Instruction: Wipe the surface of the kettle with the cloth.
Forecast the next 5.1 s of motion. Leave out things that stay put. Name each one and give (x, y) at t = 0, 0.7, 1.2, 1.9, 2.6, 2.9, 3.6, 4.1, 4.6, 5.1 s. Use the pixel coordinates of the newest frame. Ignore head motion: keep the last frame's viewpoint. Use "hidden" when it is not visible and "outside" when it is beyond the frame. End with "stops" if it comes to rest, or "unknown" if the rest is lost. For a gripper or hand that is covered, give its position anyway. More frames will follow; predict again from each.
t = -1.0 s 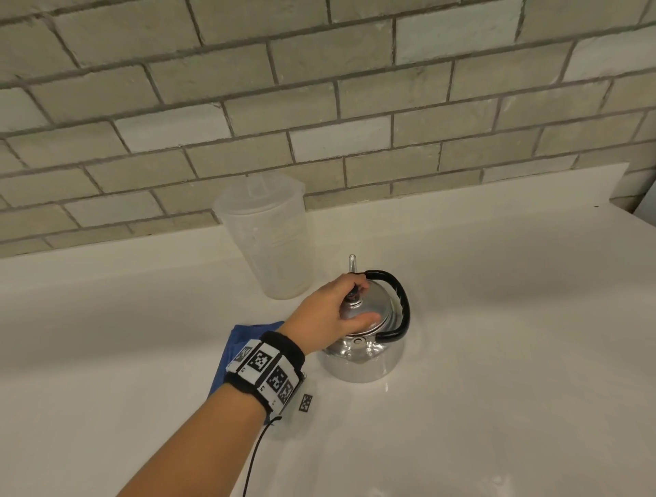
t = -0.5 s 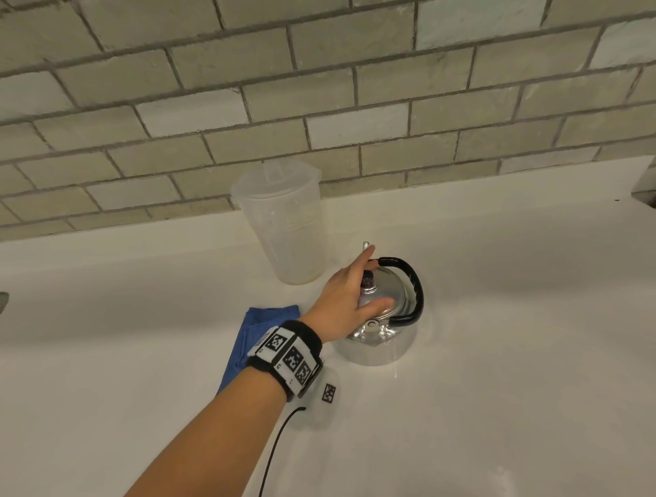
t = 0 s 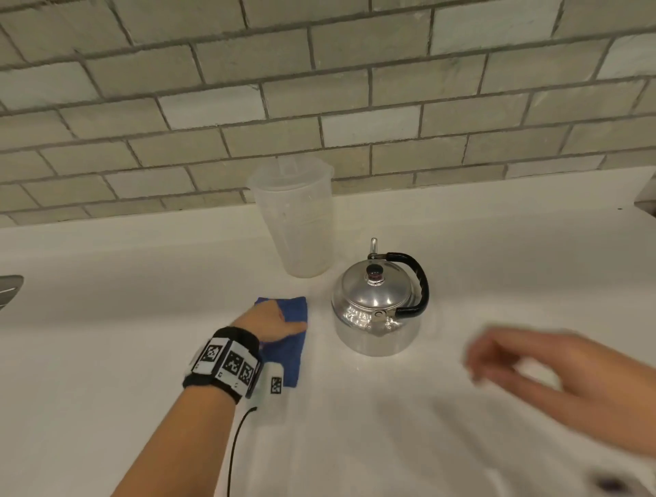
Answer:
silver kettle with black handle: (376, 309) (375, 310) (371, 311) (352, 310) (366, 315) (365, 316) (366, 317) (367, 313) (361, 297) (336, 289)
blue cloth: (280, 316) (314, 306) (334, 289) (318, 302) (325, 304) (326, 300) (326, 307) (316, 314) (314, 278) (345, 346)

